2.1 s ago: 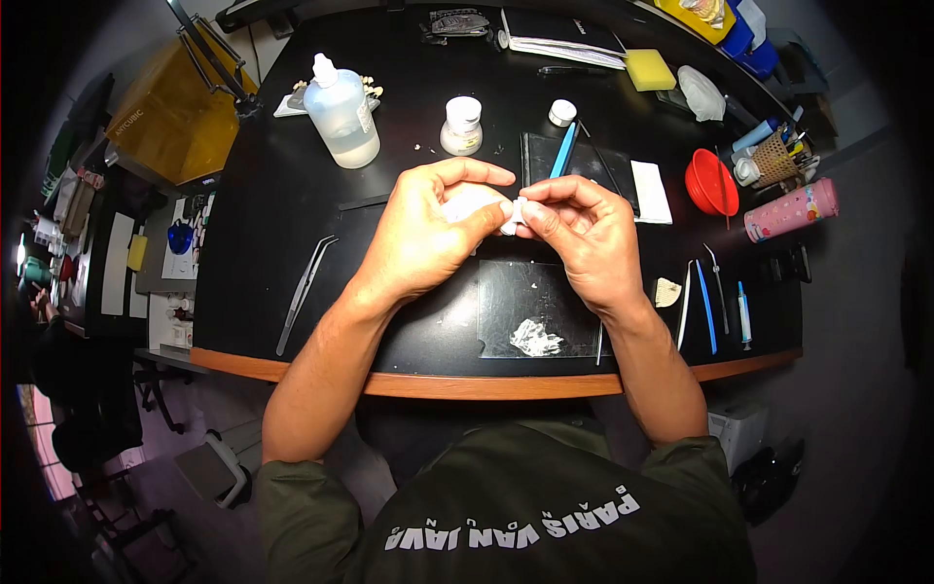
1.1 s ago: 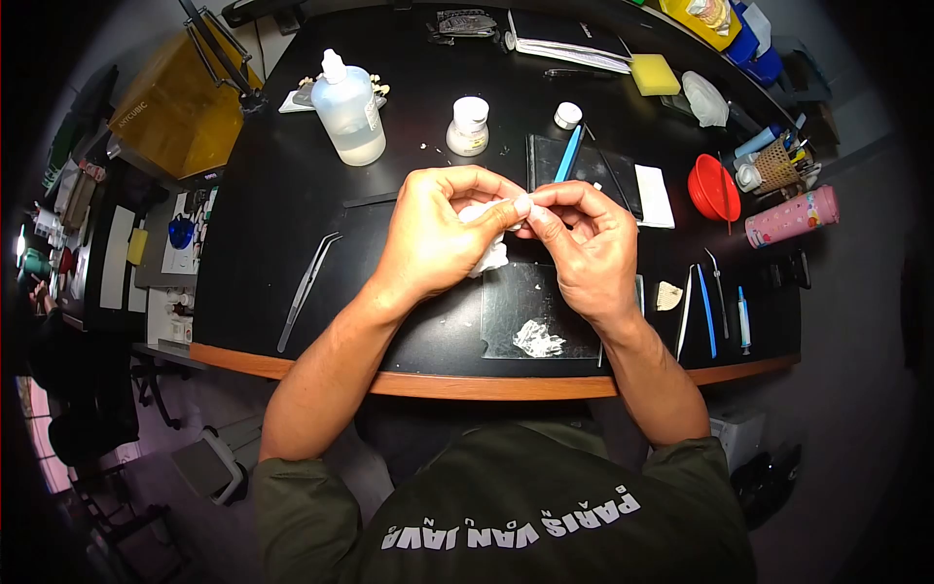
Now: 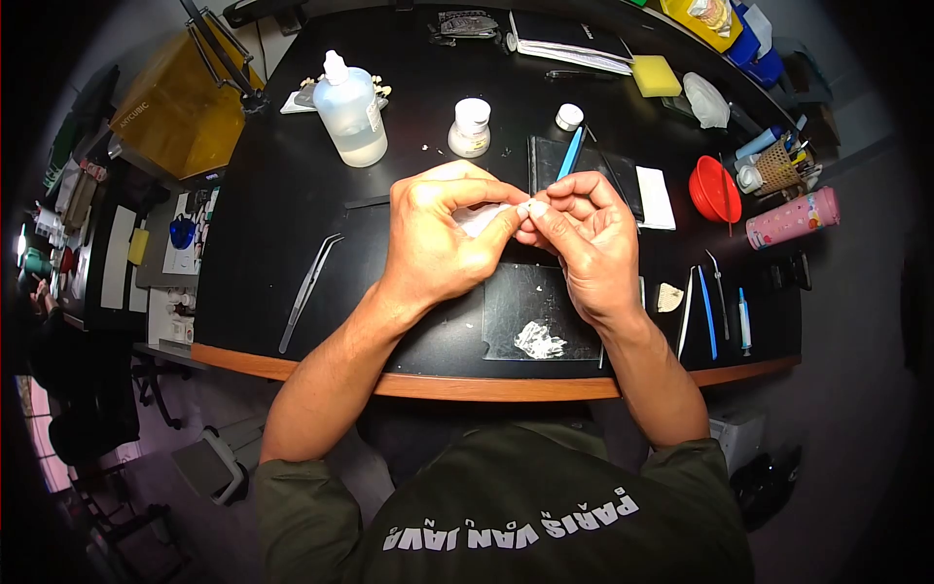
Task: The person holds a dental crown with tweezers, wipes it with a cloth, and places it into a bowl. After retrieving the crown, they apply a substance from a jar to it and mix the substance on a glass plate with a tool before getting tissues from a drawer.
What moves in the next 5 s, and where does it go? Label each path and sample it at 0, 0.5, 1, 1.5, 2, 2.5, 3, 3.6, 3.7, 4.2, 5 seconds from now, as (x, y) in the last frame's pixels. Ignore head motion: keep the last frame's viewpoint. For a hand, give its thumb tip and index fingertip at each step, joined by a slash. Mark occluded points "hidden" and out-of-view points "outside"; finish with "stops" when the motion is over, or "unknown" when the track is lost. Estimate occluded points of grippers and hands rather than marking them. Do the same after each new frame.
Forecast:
crumpled white tissue: (482, 220) (477, 216) (482, 216) (482, 217) (483, 225) (495, 241) (502, 236) (505, 246) (509, 245) (519, 249) (539, 249)
right hand: (539, 202)/(545, 188) (537, 212)/(521, 185) (540, 209)/(530, 189) (536, 213)/(526, 198) (546, 207)/(529, 197) (543, 208)/(530, 188) (538, 205)/(537, 192) (526, 213)/(532, 187) (528, 211)/(531, 190) (537, 202)/(537, 189) (532, 204)/(533, 200)

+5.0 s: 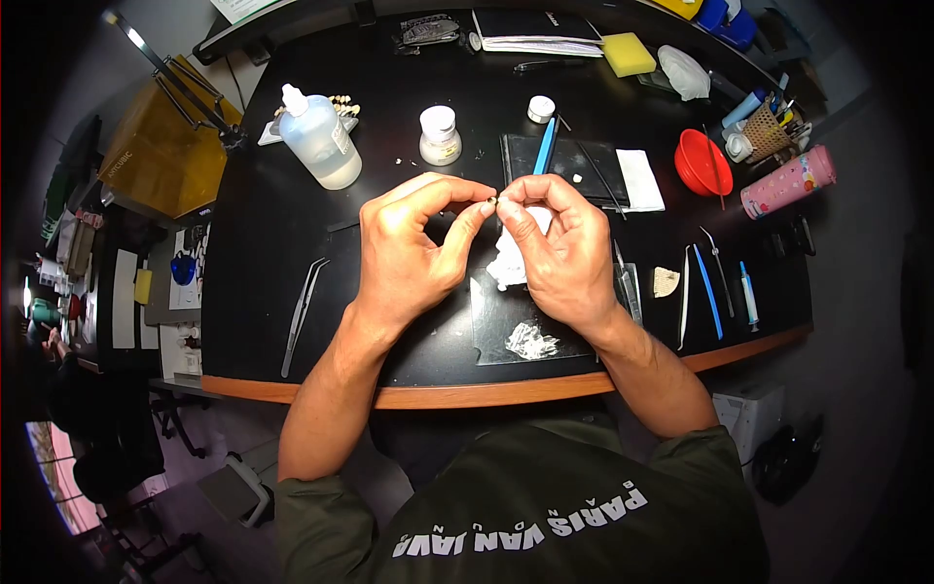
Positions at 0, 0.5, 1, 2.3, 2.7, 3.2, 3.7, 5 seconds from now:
crumpled white tissue: (514, 251) (520, 243) (518, 244) (529, 246) (523, 256) (524, 264) (518, 243) (358, 296)
small dental crown: (493, 200) (494, 200) (497, 204) (499, 215) (495, 214) (499, 215) (478, 189) (428, 169)
left hand: (482, 203)/(485, 192) (491, 209)/(493, 192) (494, 210)/(494, 190) (484, 219)/(500, 177) (486, 221)/(487, 160) (492, 218)/(488, 145) (475, 195)/(460, 137) (428, 175)/(431, 148)
right hand: (500, 206)/(502, 202) (506, 206)/(509, 202) (509, 208)/(508, 202) (504, 223)/(510, 196) (504, 224)/(502, 212) (502, 223)/(501, 211) (501, 201)/(505, 195) (715, 262)/(711, 258)

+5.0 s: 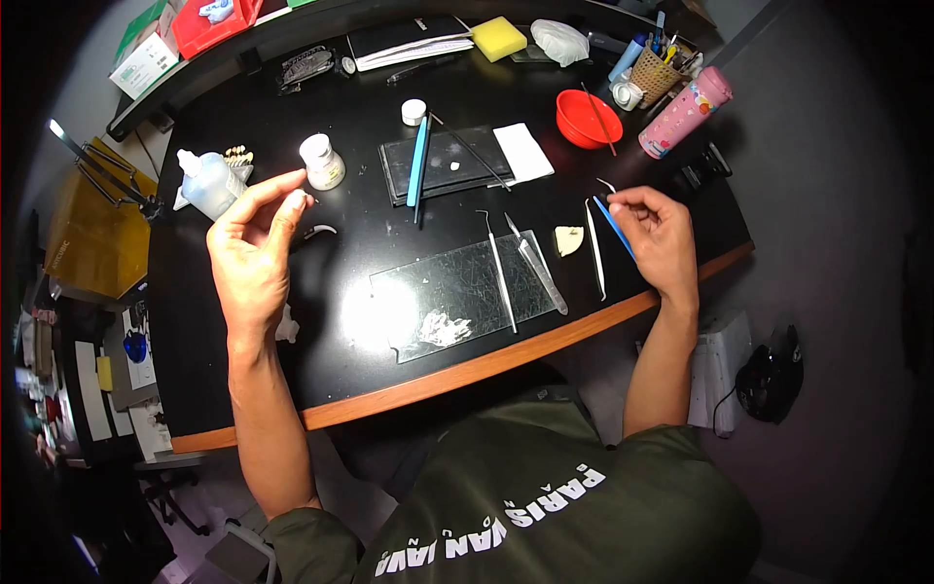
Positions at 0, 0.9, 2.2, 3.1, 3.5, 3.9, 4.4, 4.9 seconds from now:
small dental crown: (302, 194) (298, 199) (286, 334) (264, 348) (259, 351) (271, 352) (277, 359) (356, 356)
curved metal tweezers with dark handle: (620, 200) (635, 202) (297, 333) (439, 302) (411, 308) (383, 314) (541, 261) (430, 349)
left hand: (303, 200)/(301, 176) (297, 205)/(294, 185) (278, 343)/(277, 332) (265, 355)/(263, 359) (259, 360)/(259, 361) (267, 356)/(268, 357) (269, 362)/(266, 355) (348, 375)/(339, 347)
right hand: (612, 205)/(607, 203) (641, 203)/(643, 205) (331, 334)/(341, 325) (444, 310)/(441, 290) (333, 357)/(328, 346) (398, 320)/(382, 293) (544, 263)/(534, 236) (439, 343)/(440, 337)

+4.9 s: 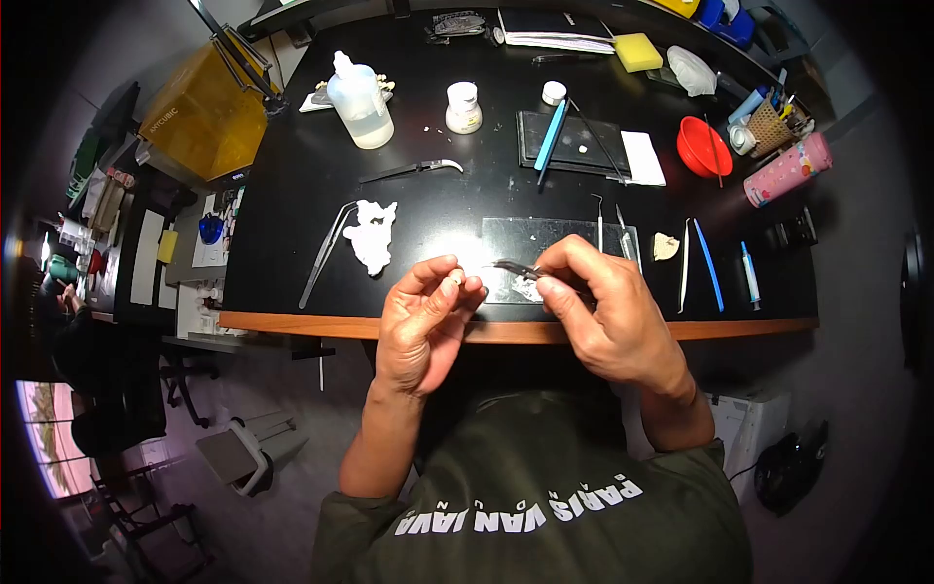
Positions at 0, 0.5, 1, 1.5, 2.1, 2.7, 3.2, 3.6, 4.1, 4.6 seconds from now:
small dental crown: (460, 273) (454, 290) (477, 311) (476, 319) (479, 318) (480, 319) (479, 314) (485, 315) (500, 313) (497, 316)
curved metal tweezers with dark handle: (541, 276) (523, 283) (515, 305) (514, 310) (512, 310) (515, 312) (519, 308) (524, 310) stops
left hand: (445, 288)/(447, 259) (439, 293)/(449, 287) (464, 315)/(472, 303) (468, 321)/(476, 310) (473, 324)/(476, 310) (469, 323)/(473, 309) (468, 315)/(473, 305) (473, 313)/(485, 303) (484, 310)/(496, 303) (481, 313)/(495, 305)
right hand: (544, 281)/(546, 277) (528, 289)/(530, 285) (537, 310)/(560, 310) (544, 315)/(568, 316) (531, 319)/(558, 311) (533, 327)/(567, 327) (543, 308)/(568, 311) (544, 302)/(558, 308) (531, 312)/(575, 321) (530, 319)/(551, 322)

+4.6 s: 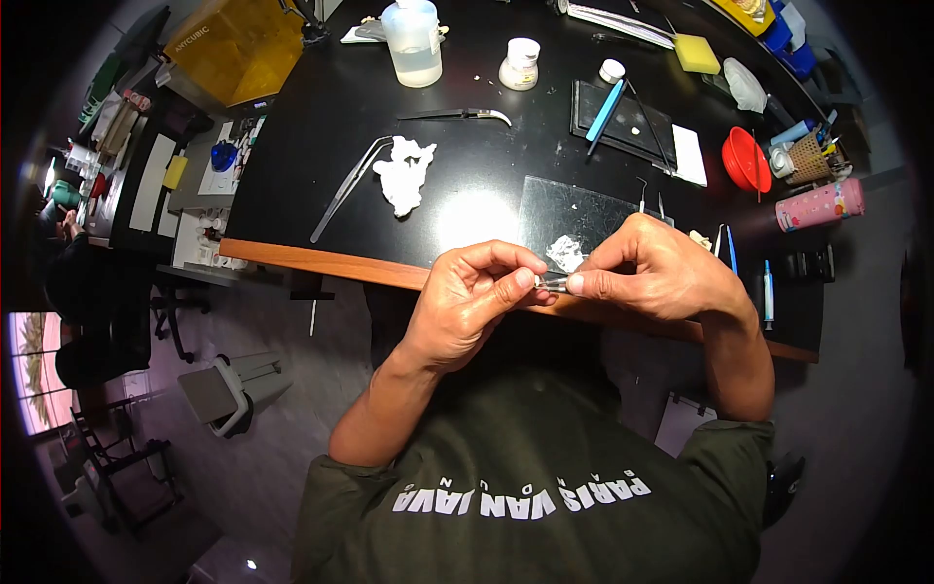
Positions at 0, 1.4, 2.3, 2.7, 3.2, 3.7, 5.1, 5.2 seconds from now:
curved metal tweezers with dark handle: (566, 283) (572, 280) (568, 272) (564, 271) (571, 271) (570, 272) (558, 266) (559, 266)
left hand: (521, 273)/(536, 268) (523, 267)/(536, 262) (533, 270)/(547, 253) (533, 269)/(546, 251) (529, 269)/(540, 252) (523, 268)/(535, 251) (538, 273)/(553, 256) (538, 273)/(551, 255)
right hand: (572, 288)/(588, 297) (578, 281)/(613, 297) (577, 276)/(602, 282) (572, 274)/(597, 286) (580, 272)/(610, 291) (585, 268)/(601, 283) (571, 263)/(618, 275) (569, 264)/(620, 276)

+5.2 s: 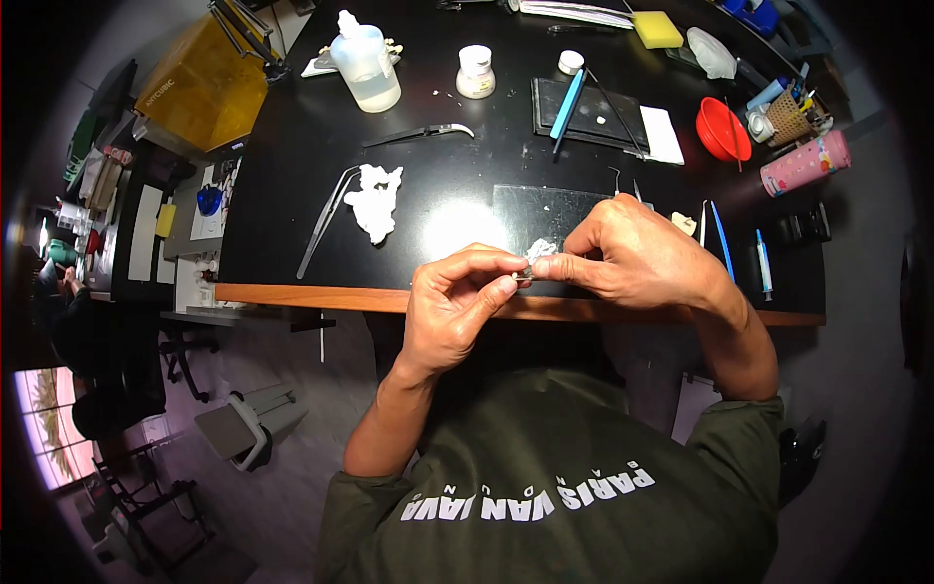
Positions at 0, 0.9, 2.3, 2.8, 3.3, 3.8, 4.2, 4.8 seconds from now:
small dental crown: (517, 276) (520, 282) (522, 269) (513, 270) (499, 266) stops
curved metal tweezers with dark handle: (531, 273) (532, 281) (556, 263) (553, 263) (561, 267) (547, 265) (551, 270) (549, 273)
left hand: (512, 282)/(522, 263) (514, 288)/(526, 272) (518, 288)/(524, 258) (515, 284)/(517, 258) (496, 278)/(499, 254) (479, 277)/(482, 250) (486, 279)/(487, 254) (490, 281)/(489, 255)
right hand: (539, 270)/(597, 274) (542, 276)/(598, 280) (572, 259)/(598, 263) (558, 277)/(588, 276) (562, 276)/(590, 280) (543, 275)/(562, 281) (542, 278)/(561, 284) (555, 276)/(554, 278)

